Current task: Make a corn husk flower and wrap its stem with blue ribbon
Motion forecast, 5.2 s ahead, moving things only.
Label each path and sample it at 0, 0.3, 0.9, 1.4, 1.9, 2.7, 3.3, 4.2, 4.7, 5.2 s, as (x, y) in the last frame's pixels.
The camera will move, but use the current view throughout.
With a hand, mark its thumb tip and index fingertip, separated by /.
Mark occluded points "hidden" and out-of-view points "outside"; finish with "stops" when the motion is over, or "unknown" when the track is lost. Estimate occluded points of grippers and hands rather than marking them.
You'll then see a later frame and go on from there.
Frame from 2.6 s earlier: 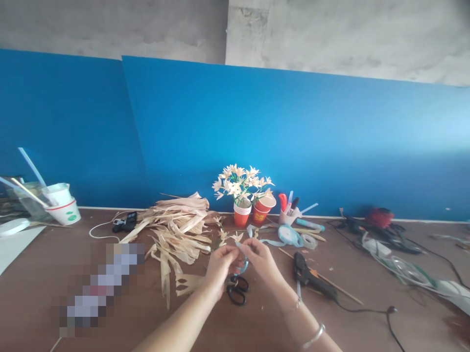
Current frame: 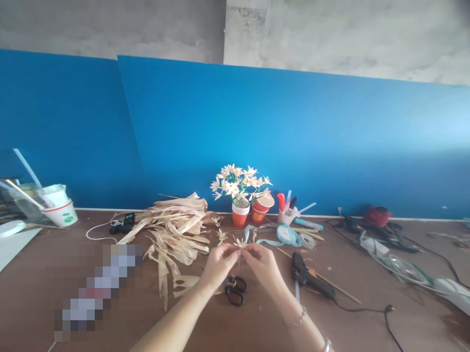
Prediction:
small corn husk flower: (241, 244) (236, 242) (238, 243) (236, 242) (233, 242) (236, 241) (232, 242) (235, 244) stops
light blue ribbon: (246, 236) (238, 258) (238, 258) (239, 259) (237, 262) (238, 261) (236, 264) (240, 259) (240, 255) (239, 261)

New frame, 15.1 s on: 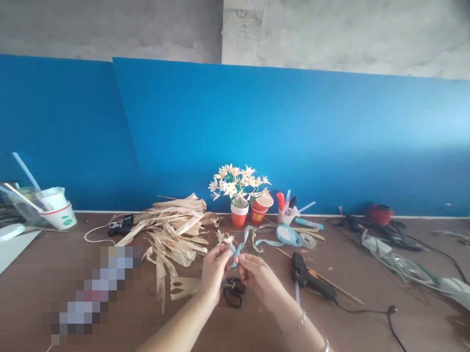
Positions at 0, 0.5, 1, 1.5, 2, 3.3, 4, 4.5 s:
small corn husk flower: (228, 240) (228, 241) (223, 241) (222, 239) (222, 239) (197, 218) (202, 218) (206, 222)
light blue ribbon: (235, 256) (235, 261) (232, 263) (233, 262) (233, 261) (218, 256) (209, 258) (212, 255)
left hand: (235, 248)/(233, 249) (233, 245)/(233, 253) (232, 243)/(230, 256) (229, 242)/(226, 255) (231, 243)/(229, 254) (204, 223)/(203, 227) (208, 221)/(207, 225) (211, 223)/(209, 229)
right hand: (238, 258)/(236, 266) (237, 255)/(235, 263) (234, 259)/(234, 266) (236, 260)/(235, 266) (233, 262)/(230, 268) (243, 265)/(239, 273) (236, 234)/(237, 234) (240, 229)/(238, 232)

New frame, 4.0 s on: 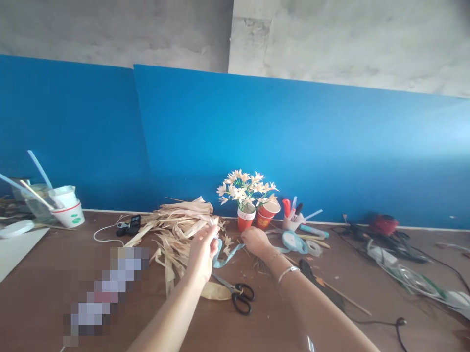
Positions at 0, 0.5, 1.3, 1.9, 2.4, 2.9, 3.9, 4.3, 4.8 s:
small corn husk flower: (214, 222) (217, 226) (218, 226) (221, 227) stops
light blue ribbon: (222, 262) (224, 259) (226, 261) (234, 239) (237, 257) (230, 258) stops
thin metal wire: hidden hidden (288, 159) (449, 46) (278, 275) (263, 294) stops
left hand: (220, 226)/(218, 229) (223, 228)/(220, 233) (223, 228)/(220, 232) (227, 230)/(225, 234) (228, 227)/(231, 231) (224, 226)/(227, 229) (226, 226)/(229, 233) stops
right hand: (243, 239)/(243, 239) (247, 234)/(245, 237) (289, 156)/(282, 151) (433, 82)/(410, 77) (258, 227)/(251, 231) (232, 246)/(228, 253) (234, 245)/(227, 251) stops

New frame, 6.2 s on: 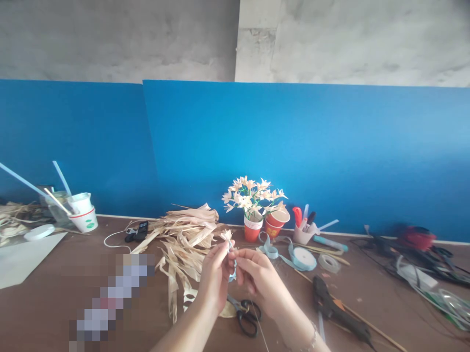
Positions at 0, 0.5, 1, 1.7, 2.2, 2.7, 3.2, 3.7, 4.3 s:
thin metal wire: (258, 320) (257, 319) (256, 317) (266, 324) (267, 325) stops

